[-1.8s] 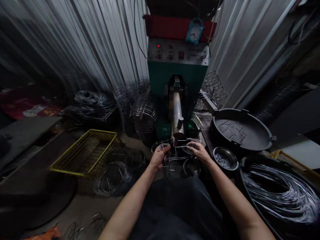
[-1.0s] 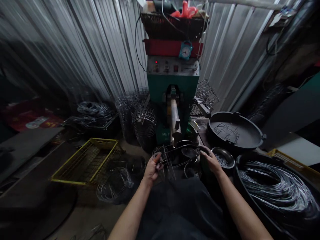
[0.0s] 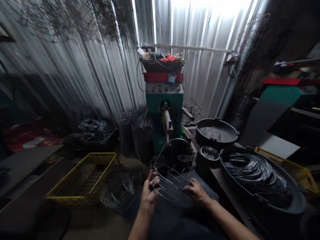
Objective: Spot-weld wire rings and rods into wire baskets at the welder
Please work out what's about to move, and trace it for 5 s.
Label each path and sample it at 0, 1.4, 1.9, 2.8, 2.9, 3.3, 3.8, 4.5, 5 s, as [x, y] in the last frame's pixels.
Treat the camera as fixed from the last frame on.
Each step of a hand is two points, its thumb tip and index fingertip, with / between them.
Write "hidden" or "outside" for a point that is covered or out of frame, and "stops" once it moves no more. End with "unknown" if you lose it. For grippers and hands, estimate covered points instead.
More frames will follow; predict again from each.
round wire basket: [174, 171] [169, 169] [170, 158] [169, 148] stops
left hand: [153, 172]/[153, 172] [168, 168]/[165, 165] [169, 157]/[165, 156] [169, 147]/[166, 147] [169, 147]/[166, 147] [169, 146]/[166, 146] [168, 146]/[167, 146] [167, 145]/[166, 146] [166, 142]/[164, 144]
right hand: [186, 191]/[182, 190] [177, 163]/[176, 162] [176, 151]/[179, 152] [175, 142]/[177, 143] [175, 142]/[177, 143] [174, 141]/[177, 142] [180, 142]/[180, 144] [177, 137]/[177, 138] [175, 135]/[176, 136]

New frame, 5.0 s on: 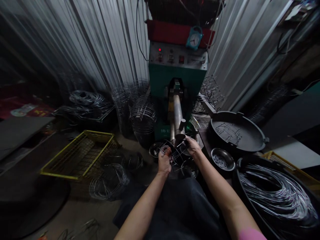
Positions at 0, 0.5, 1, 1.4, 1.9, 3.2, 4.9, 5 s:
round wire basket: [177, 155] [176, 155] [176, 179] [169, 199] [170, 201] [172, 198] [173, 187] [173, 187]
left hand: [171, 147]/[168, 147] [170, 147]/[169, 147] [155, 175]/[155, 175] [143, 186]/[146, 182] [166, 168]/[168, 159] [164, 162]/[169, 154] unknown
right hand: [184, 136]/[185, 137] [184, 136]/[185, 137] [195, 168]/[197, 162] [196, 184]/[195, 178] [185, 170]/[181, 165] [184, 160]/[177, 152] [181, 151]/[177, 148] [181, 150]/[177, 148]

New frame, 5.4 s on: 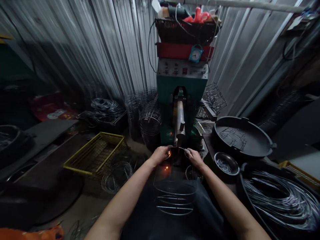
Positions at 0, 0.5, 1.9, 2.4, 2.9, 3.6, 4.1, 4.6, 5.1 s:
round wire basket: [176, 184] [175, 182] [162, 192] [168, 195] [168, 188] [167, 178] [167, 175] [168, 167] [168, 163]
short metal rod: hidden hidden hidden hidden hidden [197, 182] [181, 164] [181, 156] [180, 152]
left hand: [168, 155]/[174, 148] [168, 152]/[174, 147] [145, 202]/[146, 198] [162, 209]/[158, 199] [166, 193]/[163, 187] [167, 191]/[163, 186] [166, 186]/[163, 181] [168, 174]/[165, 171] [168, 168]/[165, 166]
right hand: [186, 150]/[187, 156] [185, 150]/[186, 155] [201, 166]/[199, 163] [222, 167]/[223, 167] [223, 164]/[222, 163] [198, 185]/[197, 188] [183, 164]/[183, 169] [183, 156]/[182, 159] [182, 152]/[181, 154]

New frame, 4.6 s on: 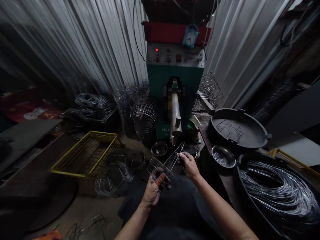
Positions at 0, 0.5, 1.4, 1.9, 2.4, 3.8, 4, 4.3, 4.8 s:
round wire basket: [165, 167] [164, 162] [163, 160] [171, 169] [171, 184] [158, 171] [157, 174] [161, 176] [161, 178]
short metal rod: hidden hidden hidden hidden hidden hidden hidden [192, 170] [177, 164]
left hand: [165, 175]/[162, 171] [165, 168]/[161, 165] [164, 163]/[160, 160] [159, 172]/[164, 167] [176, 208]/[177, 210] [158, 180]/[156, 175] [157, 183]/[155, 177] [159, 188]/[156, 182] [161, 193]/[159, 187]
right hand: [180, 153]/[179, 157] [179, 149]/[178, 151] [174, 167]/[172, 167] [180, 176]/[176, 178] [178, 168]/[173, 172] unknown

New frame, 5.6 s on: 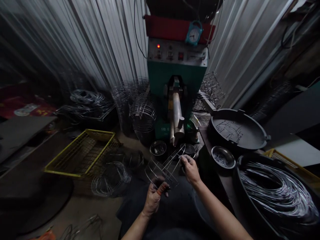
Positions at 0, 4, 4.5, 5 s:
round wire basket: [111, 179] [103, 182] [107, 177] [112, 172]
left hand: [165, 184]/[163, 181] [111, 198]/[106, 187] unknown

